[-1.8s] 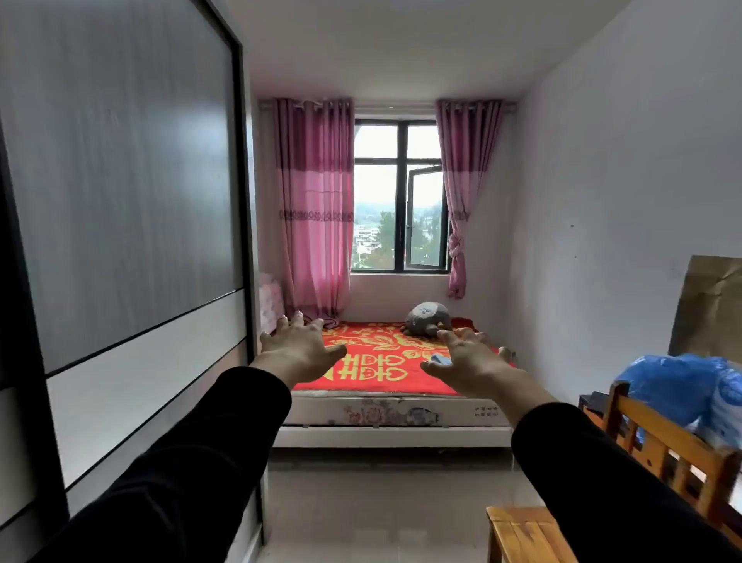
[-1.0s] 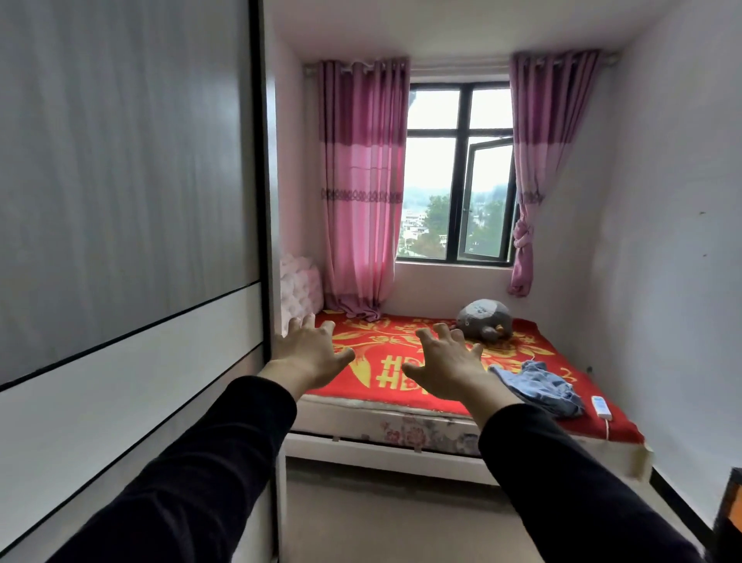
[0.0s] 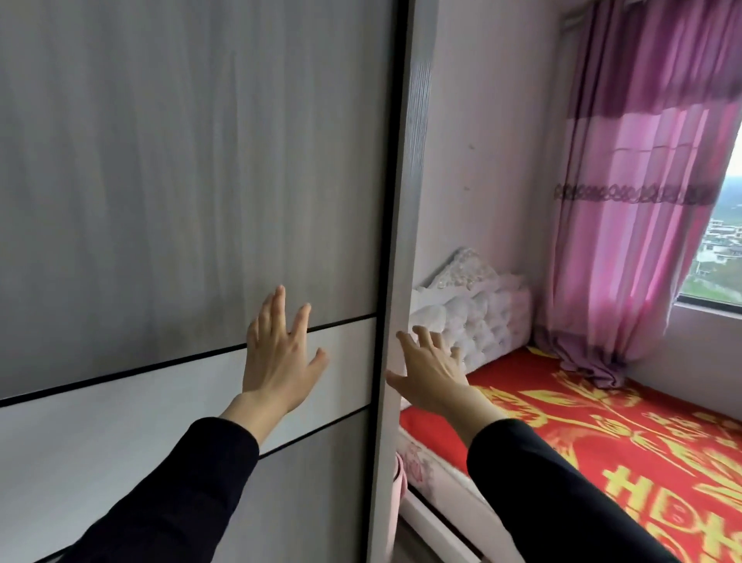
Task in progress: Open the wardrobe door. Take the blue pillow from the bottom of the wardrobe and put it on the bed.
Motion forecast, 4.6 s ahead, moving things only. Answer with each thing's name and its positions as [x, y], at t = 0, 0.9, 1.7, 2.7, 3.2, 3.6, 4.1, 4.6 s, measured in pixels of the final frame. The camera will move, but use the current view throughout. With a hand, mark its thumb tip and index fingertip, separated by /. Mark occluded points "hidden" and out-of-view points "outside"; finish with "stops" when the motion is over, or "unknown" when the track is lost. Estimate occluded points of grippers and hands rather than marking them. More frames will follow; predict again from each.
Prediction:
gray sliding wardrobe door with white stripe: [185, 325] [198, 350] [8, 387] hidden hidden hidden hidden hidden
left hand: [323, 344]/[305, 300] [284, 320]/[275, 286] [101, 365]/[85, 316] outside outside outside outside outside
right hand: [385, 368]/[399, 330] [331, 353]/[322, 281] [213, 357]/[196, 302] outside outside outside outside outside

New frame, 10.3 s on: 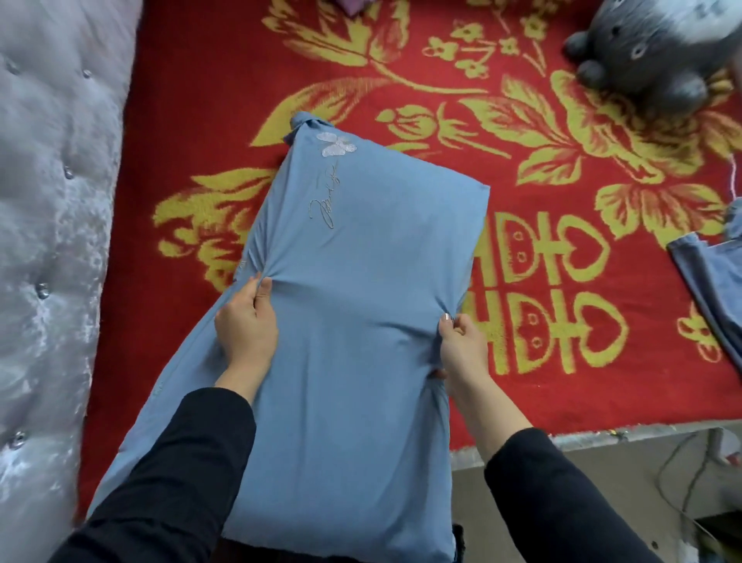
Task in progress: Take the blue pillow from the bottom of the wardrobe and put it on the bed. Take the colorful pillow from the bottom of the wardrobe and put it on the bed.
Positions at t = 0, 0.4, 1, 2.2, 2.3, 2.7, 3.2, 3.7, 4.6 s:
plain blue pillow: [348, 337] [293, 203] [246, 61] [227, 47] stops
left hand: [262, 276]/[267, 292] [160, 139]/[176, 182] outside [267, 264]/[242, 241] [278, 310]/[247, 285] outside outside outside outside
right hand: [445, 317]/[446, 332] [379, 149]/[385, 168] [284, 14]/[285, 11] [321, 276]/[321, 227] [331, 317]/[330, 262] outside/[409, 534] outside outside outside

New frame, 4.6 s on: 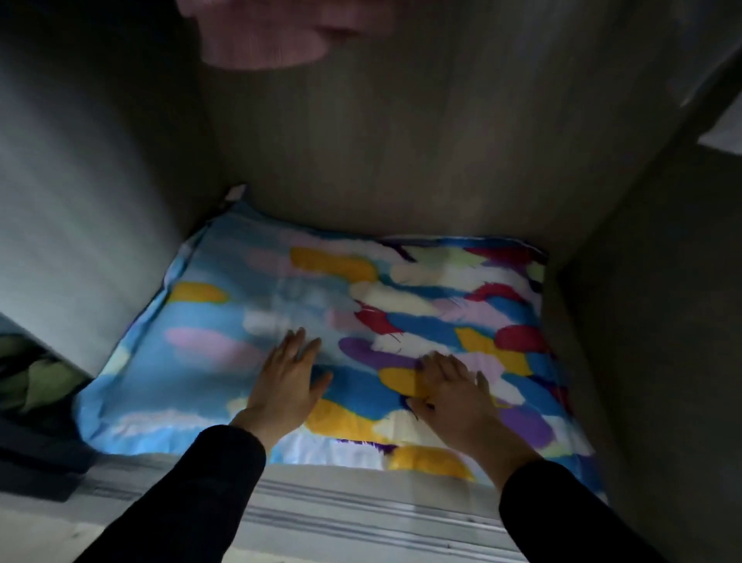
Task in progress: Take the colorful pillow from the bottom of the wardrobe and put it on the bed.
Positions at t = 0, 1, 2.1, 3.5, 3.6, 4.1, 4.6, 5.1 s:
colorful feather-patterned pillow: [342, 348] [395, 387] hidden hidden hidden hidden hidden hidden
left hand: [328, 368]/[316, 332] [344, 343]/[347, 358] unknown
right hand: [408, 394]/[425, 350] [502, 371]/[488, 342] unknown

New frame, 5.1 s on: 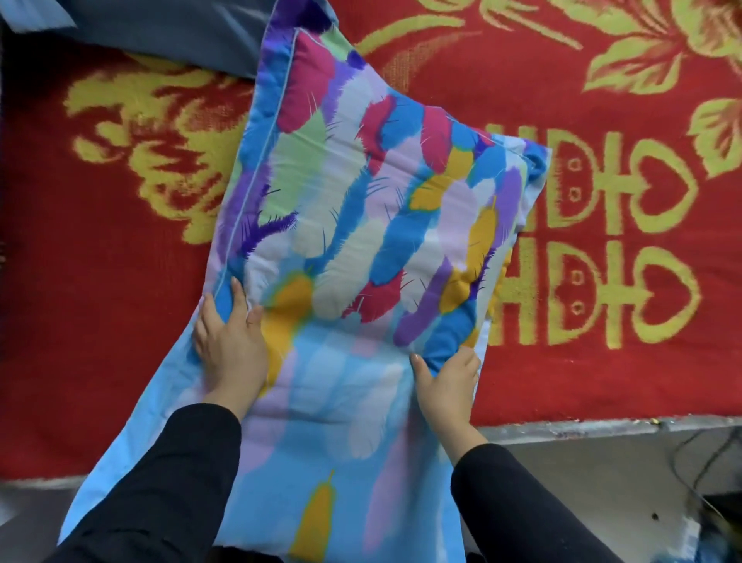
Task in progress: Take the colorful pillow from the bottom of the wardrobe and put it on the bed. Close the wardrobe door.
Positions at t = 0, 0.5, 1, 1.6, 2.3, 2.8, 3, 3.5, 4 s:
colorful feather-patterned pillow: [342, 331] [320, 331] [167, 285] [169, 270] [198, 298] stops
left hand: [254, 308]/[233, 281] [232, 306]/[233, 284] outside [122, 313]/[111, 290] outside outside outside unknown
right hand: [415, 355]/[454, 353] [442, 349]/[447, 371] [318, 266]/[323, 291] [258, 283]/[266, 259] [343, 549]/[293, 501] outside outside unknown

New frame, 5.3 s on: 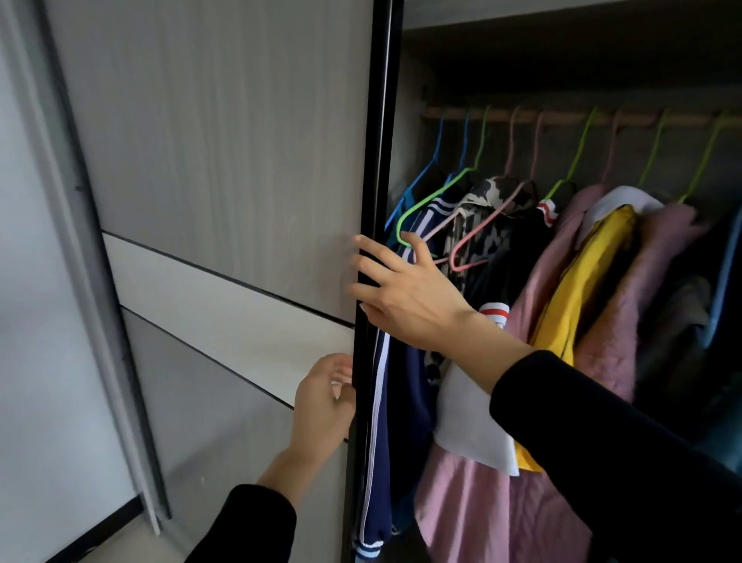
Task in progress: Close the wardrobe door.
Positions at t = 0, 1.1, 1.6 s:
gray sliding wardrobe door with white stripe: [226, 273] [448, 341] [538, 355]
left hand: [341, 389]/[358, 365] outside/[717, 418] outside
right hand: [369, 295]/[363, 290] outside outside

